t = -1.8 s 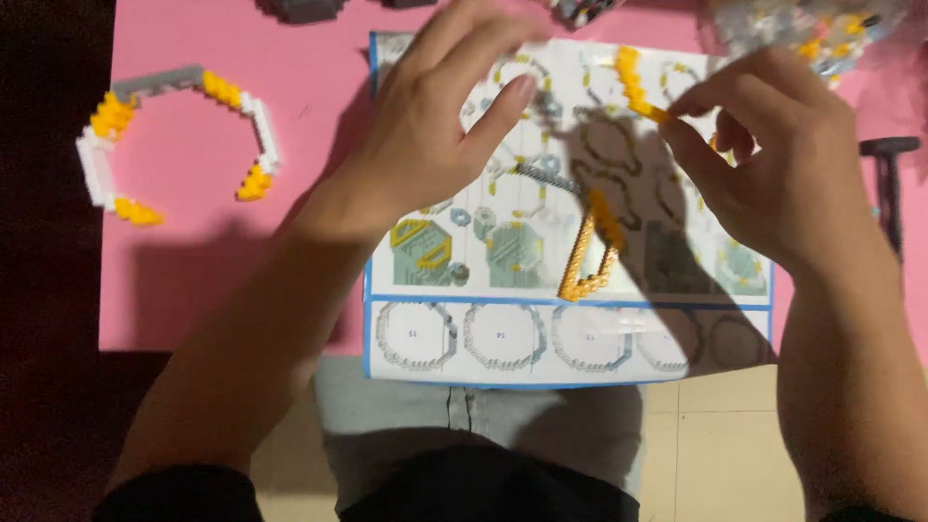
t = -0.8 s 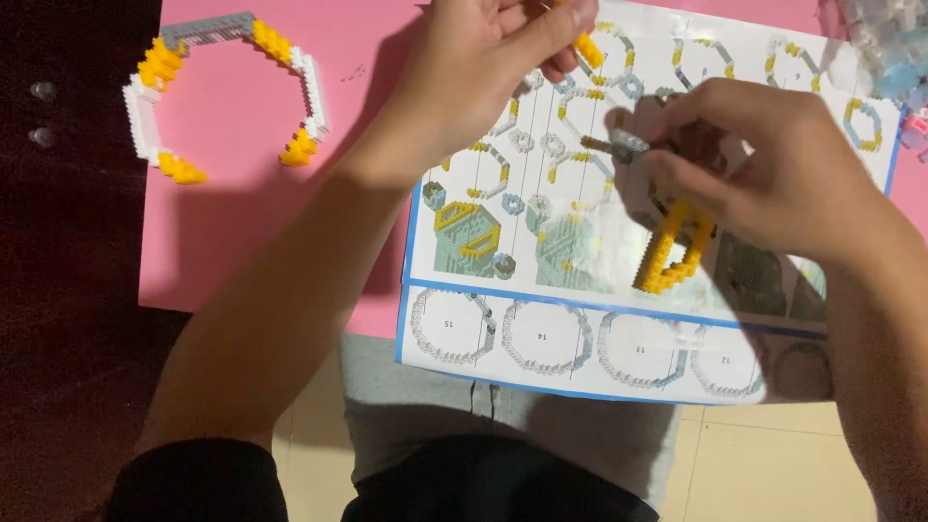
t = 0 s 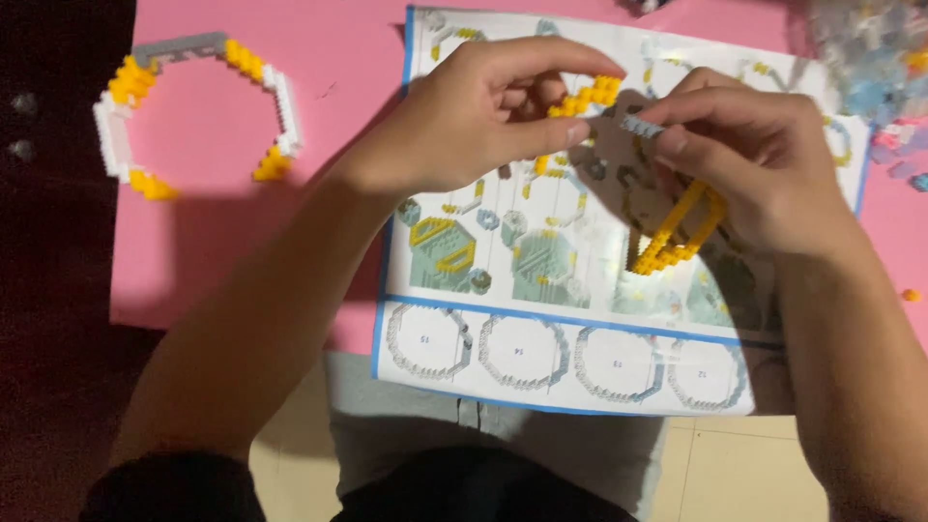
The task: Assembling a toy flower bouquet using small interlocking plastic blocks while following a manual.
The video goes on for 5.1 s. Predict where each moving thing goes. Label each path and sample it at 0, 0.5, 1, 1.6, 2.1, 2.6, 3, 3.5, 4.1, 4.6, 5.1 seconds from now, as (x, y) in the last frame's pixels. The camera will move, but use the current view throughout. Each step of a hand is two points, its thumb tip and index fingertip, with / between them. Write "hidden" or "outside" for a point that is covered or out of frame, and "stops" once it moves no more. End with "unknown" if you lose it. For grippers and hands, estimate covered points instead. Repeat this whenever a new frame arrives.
yellow stepped block strip: (577, 103) (561, 91) (590, 119) (577, 135) (577, 140) stops
yellow block frame with gray bar: (687, 218) (670, 223) (668, 222) (645, 235) (650, 243) stops
left hand: (582, 137)/(621, 76) (587, 105)/(601, 84) (622, 137)/(619, 124) (608, 146)/(618, 131) (614, 154)/(619, 148) (616, 173)/(622, 158) stops
right hand: (659, 139)/(641, 118) (658, 141)/(645, 134) (659, 129)/(653, 126) (651, 147)/(643, 153) (643, 147)/(642, 161) (641, 146)/(642, 172) stops

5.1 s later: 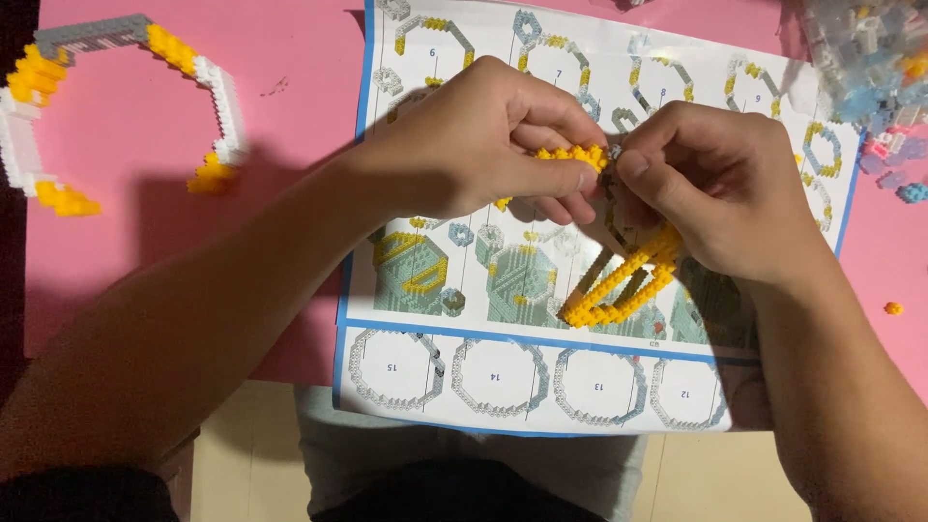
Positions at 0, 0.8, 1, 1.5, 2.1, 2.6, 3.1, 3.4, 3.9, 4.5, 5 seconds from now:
yellow stepped block strip: (560, 155) (548, 156) (545, 156) (484, 164) (500, 146) (507, 160) (502, 164) (504, 163) (501, 161) (517, 147) (514, 152)
yellow block frame with gray bar: (634, 270) (626, 265) (645, 261) (650, 219) stops
left hand: (598, 184)/(609, 176) (613, 146)/(599, 161) (599, 97)/(612, 132) (563, 118)/(551, 137) (542, 84)/(535, 144) (550, 130)/(542, 152) (544, 142)/(545, 145) (544, 142)/(545, 145) (544, 141)/(542, 149) (522, 115)/(560, 129) (540, 135)/(548, 140)
right hand: (626, 155)/(630, 185) (628, 164)/(622, 166) (630, 159)/(630, 166) (648, 133)/(628, 109) (643, 137)/(632, 117) (634, 149)/(620, 122) (638, 142)/(627, 120) (637, 141)/(624, 116) (644, 139)/(630, 117) stops

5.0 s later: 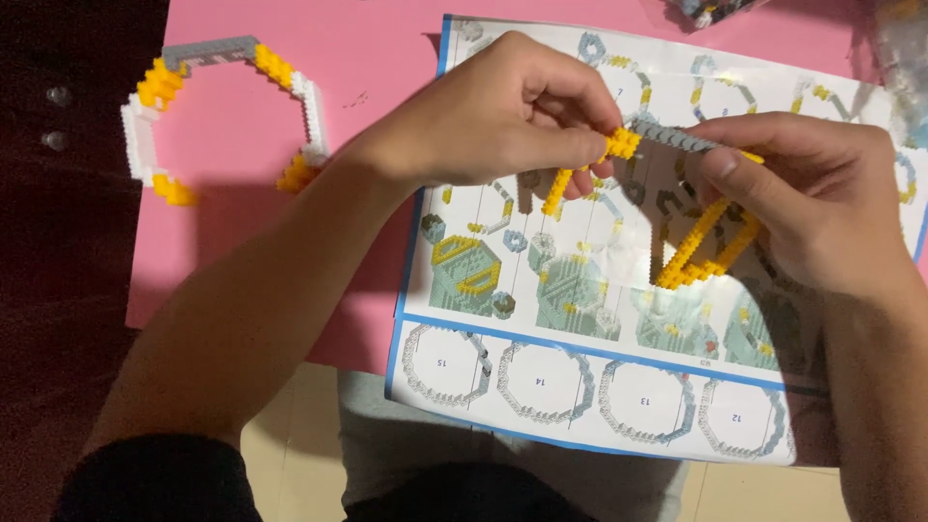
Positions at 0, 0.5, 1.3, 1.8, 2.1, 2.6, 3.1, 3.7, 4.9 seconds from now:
yellow stepped block strip: (580, 164) (565, 188) (583, 175) (633, 204) (774, 265) (775, 320) (752, 283) (657, 190) (645, 172)
yellow block frame with gray bar: (713, 235) (715, 256) (696, 270) (712, 291) (910, 142) outside outside (740, 297) (726, 300)
left hand: (608, 148)/(615, 153) (618, 169)/(614, 179) (622, 140)/(616, 181) (675, 186)/(673, 199) (737, 229)/(742, 268) (754, 304)/(709, 345) (757, 234)/(737, 260) (690, 214)/(686, 206) (670, 194)/(668, 193)
right hand: (708, 159)/(697, 137) (725, 174)/(710, 167) (699, 179)/(701, 188) (686, 198)/(689, 185) (791, 269)/(800, 263) (784, 324)/(782, 343) (791, 288)/(783, 304) (721, 203)/(719, 193) (692, 173)/(689, 184)

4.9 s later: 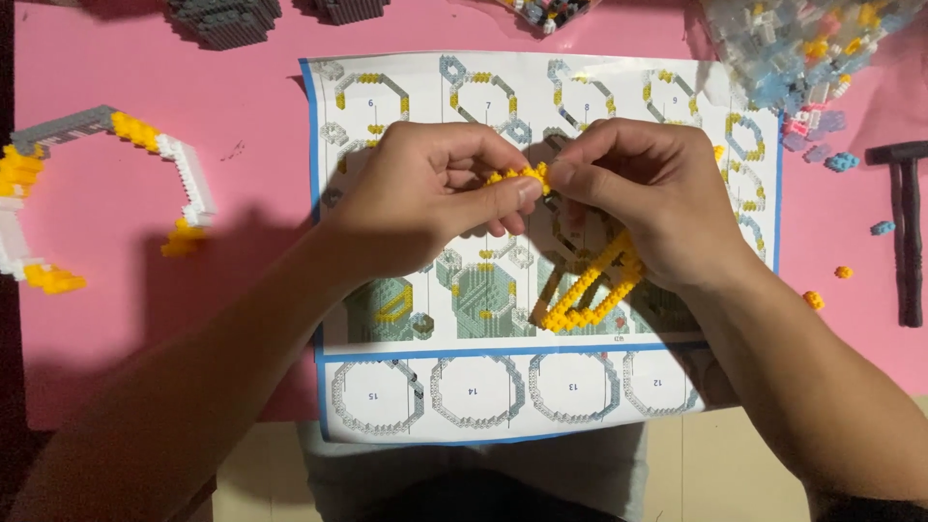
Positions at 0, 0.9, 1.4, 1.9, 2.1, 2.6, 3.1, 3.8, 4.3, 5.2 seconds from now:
yellow stepped block strip: (510, 177) (481, 181) (465, 173) (452, 171) (456, 173) (465, 180) (414, 188) hidden hidden hidden
yellow block frame with gray bar: (600, 280) (626, 299) (612, 286) (612, 286) (612, 286) (608, 299) (528, 248) (532, 242) stops
small yellow brick: (813, 300) (815, 301) (815, 302) (608, 210) (451, 193) (381, 153) (361, 134) (431, 164) (431, 161) (440, 155)
left hand: (533, 194)/(536, 191) (509, 190)/(503, 191) (489, 179)/(505, 157) (520, 187)/(540, 165) (503, 158)/(514, 157) (484, 117)/(485, 126) (450, 127)/(444, 125) (465, 174)/(466, 182) (463, 169)/(464, 178) (470, 169)/(468, 176)
right hand: (555, 170)/(555, 179) (561, 199)/(560, 193) (825, 307)/(833, 279) (657, 192)/(650, 185) (556, 138)/(547, 136) (578, 206)/(576, 179) (505, 172)/(479, 144) (499, 169)/(487, 167) stops

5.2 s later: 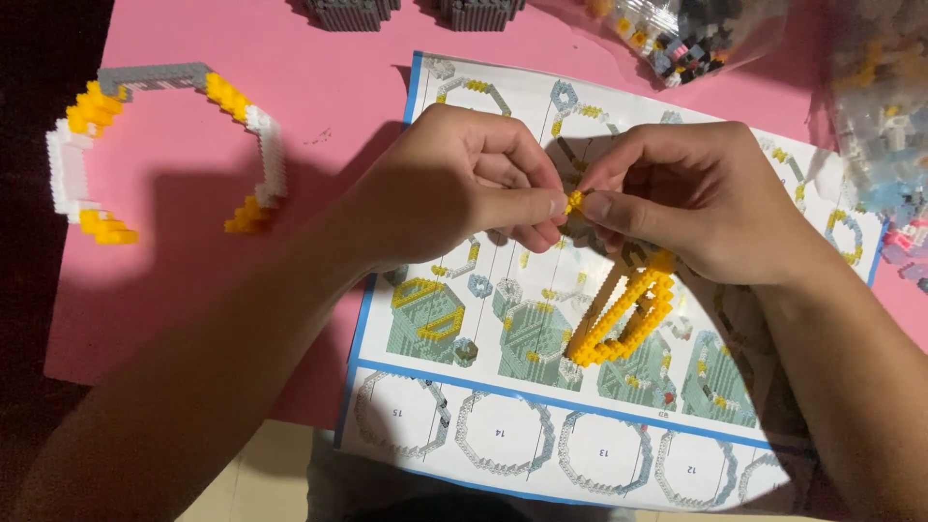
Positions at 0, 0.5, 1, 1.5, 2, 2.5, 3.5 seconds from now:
yellow stepped block strip: hidden hidden hidden hidden (547, 207) (535, 182) (551, 186)
yellow block frame with gray bar: (631, 304) (664, 328) (668, 359) (673, 380) (706, 333) (697, 324) (663, 310)
small yellow brick: (574, 200) (574, 202) (578, 203) (579, 212) (630, 175) (610, 191) (588, 191)
left hand: (565, 205)/(557, 211) (561, 208)/(558, 207) (564, 208)/(562, 208) (577, 214)/(570, 215) (557, 173)/(562, 159) (566, 200)/(563, 184) (567, 205)/(580, 185)
right hand: (588, 207)/(581, 200) (589, 205)/(586, 211) (588, 204)/(575, 235) (582, 205)/(576, 238) (649, 186)/(648, 204) (628, 197)/(622, 220) (605, 196)/(606, 211)

